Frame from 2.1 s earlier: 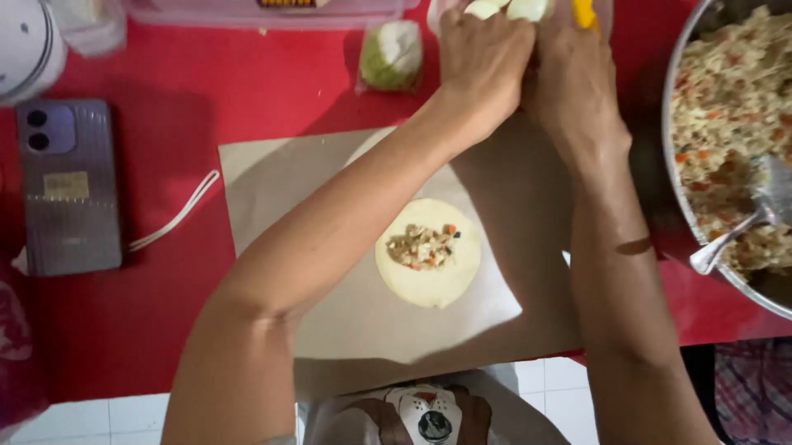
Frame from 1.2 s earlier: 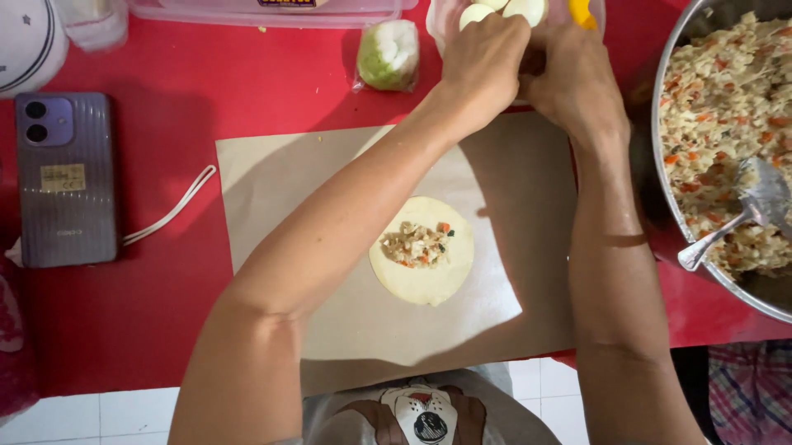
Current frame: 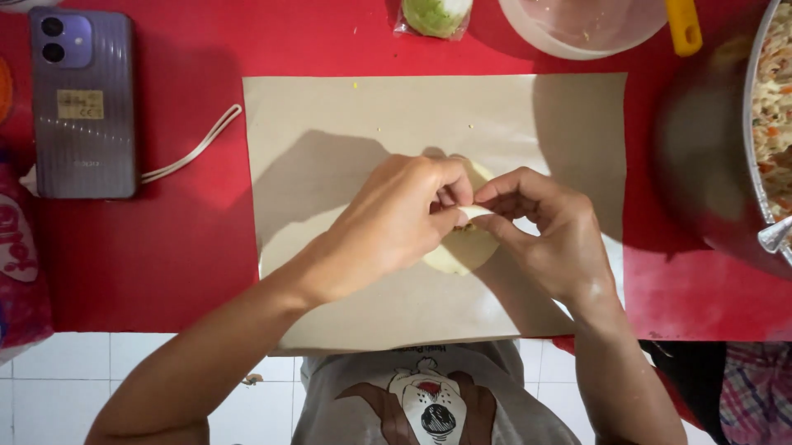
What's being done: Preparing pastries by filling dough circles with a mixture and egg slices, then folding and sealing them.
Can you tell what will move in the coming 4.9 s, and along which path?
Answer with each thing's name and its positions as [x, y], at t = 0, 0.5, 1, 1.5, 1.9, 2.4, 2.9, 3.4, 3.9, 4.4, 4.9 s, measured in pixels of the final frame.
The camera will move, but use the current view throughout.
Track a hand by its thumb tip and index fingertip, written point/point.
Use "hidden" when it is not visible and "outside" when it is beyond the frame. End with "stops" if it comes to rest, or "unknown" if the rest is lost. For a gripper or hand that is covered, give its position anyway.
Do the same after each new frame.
boiled egg slice: [474, 213] [465, 210] [459, 207] [464, 210] [464, 209] [460, 211] [452, 211] [453, 213] [454, 214] [459, 222] [459, 222]
left hand: [465, 213]/[467, 213] [453, 206]/[454, 213] [446, 188]/[457, 194] [452, 197]/[460, 200] [451, 199]/[456, 198] [455, 216]/[459, 208] [438, 215]/[449, 199] [443, 216]/[450, 202] [446, 212]/[450, 201] [431, 182]/[439, 161] [440, 190]/[446, 177]
right hand: [479, 218]/[476, 202] [479, 216]/[471, 206] [476, 211]/[472, 200] [476, 202]/[475, 197] [479, 198]/[472, 193] [473, 214]/[474, 204] [468, 216]/[466, 204] [472, 217]/[468, 206] [466, 215]/[464, 208] [463, 185]/[462, 174] [463, 186]/[457, 179]

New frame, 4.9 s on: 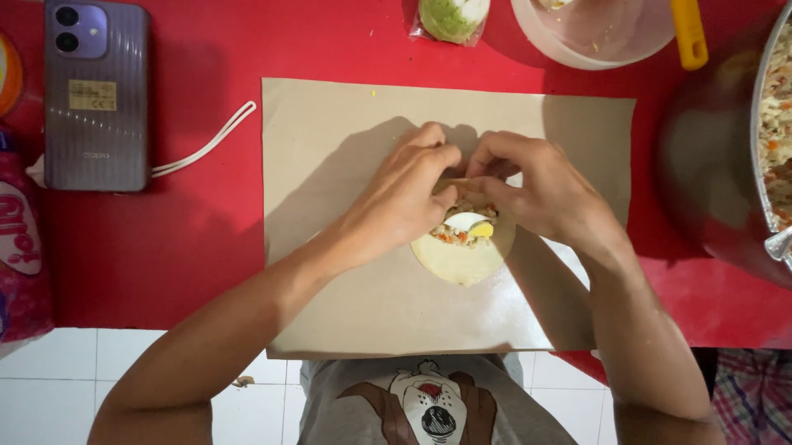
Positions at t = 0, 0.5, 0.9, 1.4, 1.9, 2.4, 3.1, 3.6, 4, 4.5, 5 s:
round dough wrapper with filling: [463, 232] [463, 233] [465, 227] [467, 232] [469, 233] [466, 237] [474, 245] [467, 242] [481, 241] [477, 236] [475, 236]
left hand: [451, 191]/[456, 179] [467, 201]/[466, 205] [465, 201]/[470, 204] [472, 222]/[478, 205] [464, 234]/[478, 219] [472, 263]/[485, 231] [474, 249]/[489, 239] [470, 272]/[492, 224] [479, 256]/[493, 225] [503, 275]/[501, 211] [495, 265]/[485, 229]
right hand: [474, 188]/[468, 181] [457, 285]/[460, 280] [490, 266]/[475, 265] [483, 277]/[474, 273] [469, 235]/[469, 231] [487, 235]/[488, 213] [482, 255]/[486, 244] [484, 249]/[491, 240] [486, 256]/[499, 233] [498, 283]/[523, 238] [523, 253]/[527, 242]

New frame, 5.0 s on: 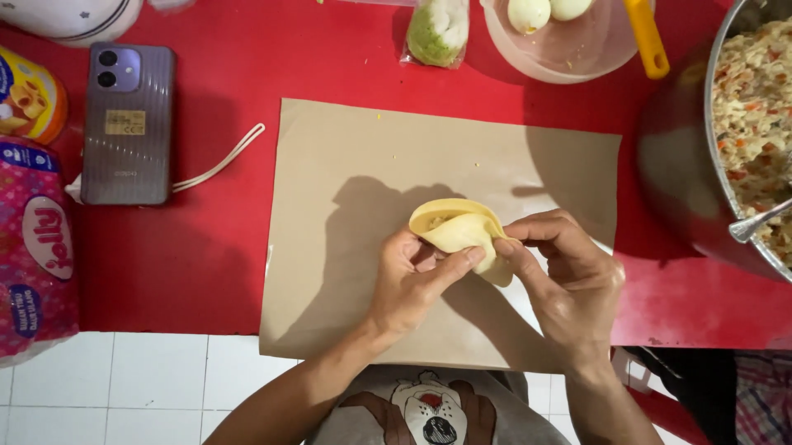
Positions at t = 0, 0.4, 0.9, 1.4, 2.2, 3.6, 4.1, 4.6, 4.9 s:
round dough wrapper with filling: [462, 235] [461, 235] [462, 233] [457, 232] [456, 243] [446, 245] [449, 246] [455, 245] [457, 244]
right hand: [501, 243]/[505, 233] [502, 241]/[505, 229] [503, 238]/[500, 217] [509, 235]/[502, 226] [497, 250]/[488, 227] [488, 255]/[478, 239] [494, 242]/[483, 236] [511, 243]/[506, 222] [512, 245]/[512, 238]

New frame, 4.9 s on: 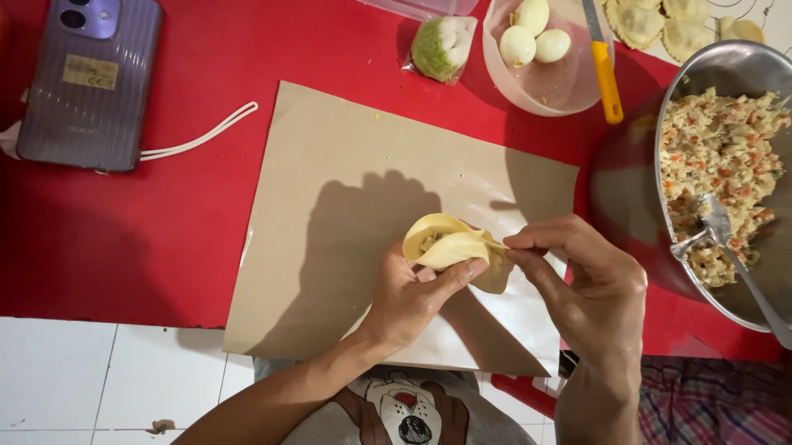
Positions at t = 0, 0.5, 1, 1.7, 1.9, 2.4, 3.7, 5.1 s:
round dough wrapper with filling: [458, 248] [453, 248] [452, 244] [474, 240] [471, 237] [476, 230] [480, 243] [481, 230]
left hand: [478, 268]/[478, 239] [478, 266]/[477, 240] [480, 253]/[478, 234] [496, 272]/[492, 240] [493, 263]/[494, 238] [496, 265]/[490, 227] [506, 270]/[496, 229] [505, 252]/[492, 212]
right hand: [510, 253]/[512, 246] [489, 255]/[495, 229] [492, 248]/[494, 238] [519, 241]/[509, 217] [492, 238]/[500, 224] [501, 248]/[508, 210] [549, 266]/[547, 224] [539, 253]/[553, 239]

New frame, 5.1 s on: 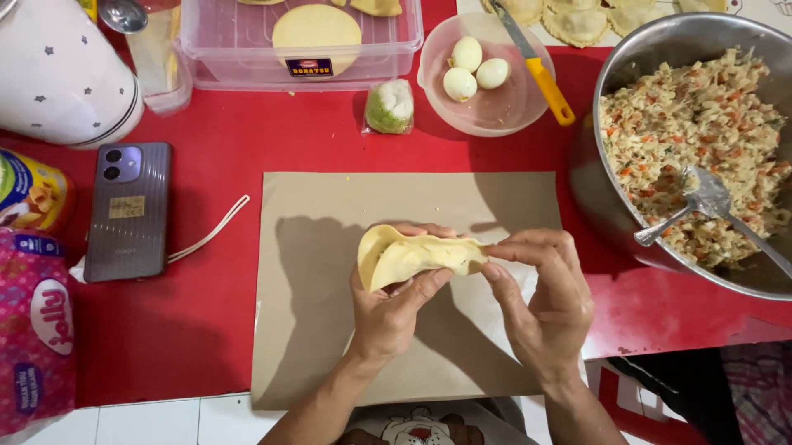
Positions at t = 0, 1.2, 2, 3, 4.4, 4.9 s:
round dough wrapper with filling: [423, 256] [419, 259] [424, 256] [434, 255] [462, 268] [436, 282]
left hand: [447, 272]/[423, 239] [453, 279]/[420, 233] [454, 274]/[425, 231] [469, 279]/[440, 230] [495, 292]/[474, 254] [471, 303]/[456, 272]
right hand: [486, 265]/[496, 249] [475, 261]/[474, 254] [504, 255]/[490, 227] [488, 270]/[493, 264] [486, 281]/[478, 239] [433, 285]/[432, 274]

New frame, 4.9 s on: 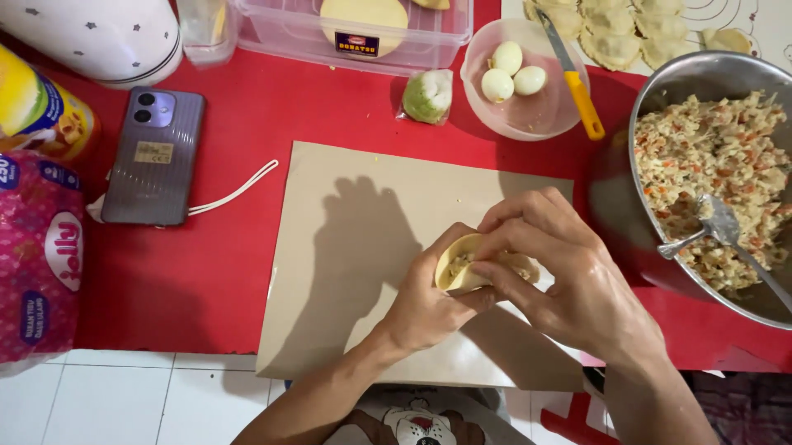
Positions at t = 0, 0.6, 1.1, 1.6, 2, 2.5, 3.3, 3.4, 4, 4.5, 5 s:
round dough wrapper with filling: [473, 266] [479, 257] [478, 258] [477, 257] [472, 253] [464, 247] [462, 247] [469, 239] [449, 228] [462, 231] [468, 229]
left hand: [500, 292]/[490, 260] [475, 256]/[485, 246] [460, 243]/[476, 240] [458, 239]/[466, 241] [458, 237]/[466, 242] [469, 244]/[473, 241] [476, 270]/[457, 232] [475, 260]/[459, 222] [476, 249]/[453, 209] [489, 250]/[466, 213] [488, 248]/[466, 209]
right hand: [476, 266]/[476, 256] [482, 244]/[492, 239] [509, 234]/[494, 216] [501, 244]/[489, 219] [486, 247]/[491, 243] [476, 242]/[478, 229] [471, 249]/[451, 211] [514, 227]/[497, 191] [475, 223]/[474, 203] [490, 229]/[494, 202] [521, 230]/[510, 206]

